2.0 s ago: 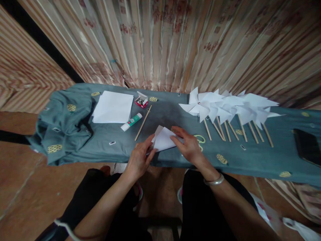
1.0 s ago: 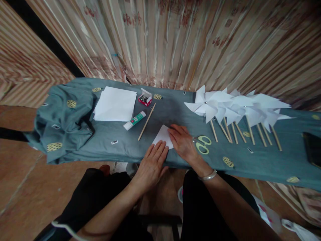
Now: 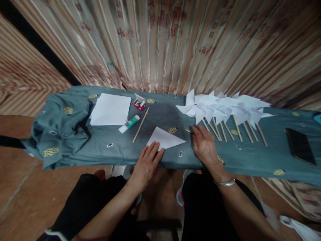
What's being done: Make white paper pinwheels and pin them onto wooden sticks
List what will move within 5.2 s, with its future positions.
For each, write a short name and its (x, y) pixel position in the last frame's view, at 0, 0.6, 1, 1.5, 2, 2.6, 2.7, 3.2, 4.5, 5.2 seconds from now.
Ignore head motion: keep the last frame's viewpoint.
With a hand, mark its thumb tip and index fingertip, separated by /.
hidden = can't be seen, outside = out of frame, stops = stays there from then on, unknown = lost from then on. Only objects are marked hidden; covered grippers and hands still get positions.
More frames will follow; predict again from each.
white square paper sheet: (165, 140) (161, 141) (162, 141) (164, 141) (169, 142) (173, 149) (173, 149) (164, 147) (167, 142) (164, 141)
green-handled scissors: (194, 134) (201, 138) stops
left hand: (156, 164)/(164, 150) (144, 169)/(150, 154) (147, 158)/(149, 144) (149, 153)/(153, 139) (161, 157)/(165, 155) (153, 153)/(160, 147) (153, 150)/(160, 148) (153, 150)/(156, 150) (157, 148)/(160, 137) (168, 165)/(170, 147)
right hand: (192, 137)/(189, 129) (180, 150)/(171, 144) (179, 144)/(178, 133) (172, 145)/(173, 130) (185, 143)/(179, 142) (188, 146)/(187, 145) (187, 146)/(185, 144) (171, 164)/(162, 154) (176, 141)/(172, 141) (176, 138)/(172, 137)

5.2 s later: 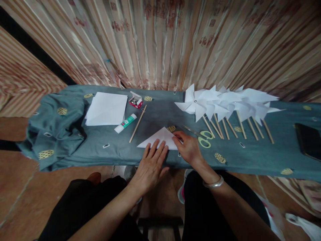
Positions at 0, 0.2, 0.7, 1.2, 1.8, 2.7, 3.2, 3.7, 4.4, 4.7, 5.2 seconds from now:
white square paper sheet: (161, 140) (162, 139) (162, 139) (161, 138) (162, 141) (165, 142) (170, 130) (165, 136) (174, 139) (175, 137) (156, 118)
left hand: (166, 165)/(168, 147) (166, 166)/(168, 147) (167, 167)/(168, 148) (166, 167)/(168, 149) (151, 167)/(152, 149) (151, 154)/(149, 136) (156, 149)/(159, 137) (153, 141)/(151, 133) (159, 146)/(165, 134) (162, 140)/(162, 129) (151, 126)/(145, 115)
right hand: (174, 137)/(171, 136) (173, 137)/(171, 136) (174, 138)/(171, 137) (170, 146)/(165, 144) (169, 148)/(167, 145) (177, 148)/(178, 142) (186, 144)/(184, 145) (177, 153)/(173, 152) (184, 130)/(183, 122) (188, 126)/(187, 119) (203, 138)/(201, 133)

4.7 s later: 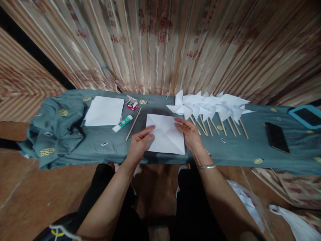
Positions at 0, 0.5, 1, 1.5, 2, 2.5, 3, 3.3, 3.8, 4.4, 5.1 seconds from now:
white square paper sheet: (166, 134) (149, 118) (145, 111) (151, 118) (159, 119) (156, 117) (137, 106) (144, 108) (147, 109) stops
green-handled scissors: (187, 134) (186, 134) (181, 134) (179, 123) (180, 119) (176, 118) (165, 139) stops
left hand: (155, 136)/(154, 128) (145, 126)/(140, 116) (142, 121)/(133, 112) (147, 126)/(141, 115) (154, 126)/(149, 116) (157, 127)/(154, 119) (143, 120)/(134, 110) (148, 123)/(140, 111) (151, 124)/(143, 112) stops
right hand: (176, 124)/(175, 119) (190, 136)/(189, 132) (185, 139)/(183, 134) (175, 130)/(176, 125) (170, 123)/(174, 122) (166, 121)/(170, 119) (160, 145)/(160, 143) (161, 144)/(161, 143) (162, 141)/(161, 142) (162, 142)/(160, 142) (160, 144)/(160, 142)

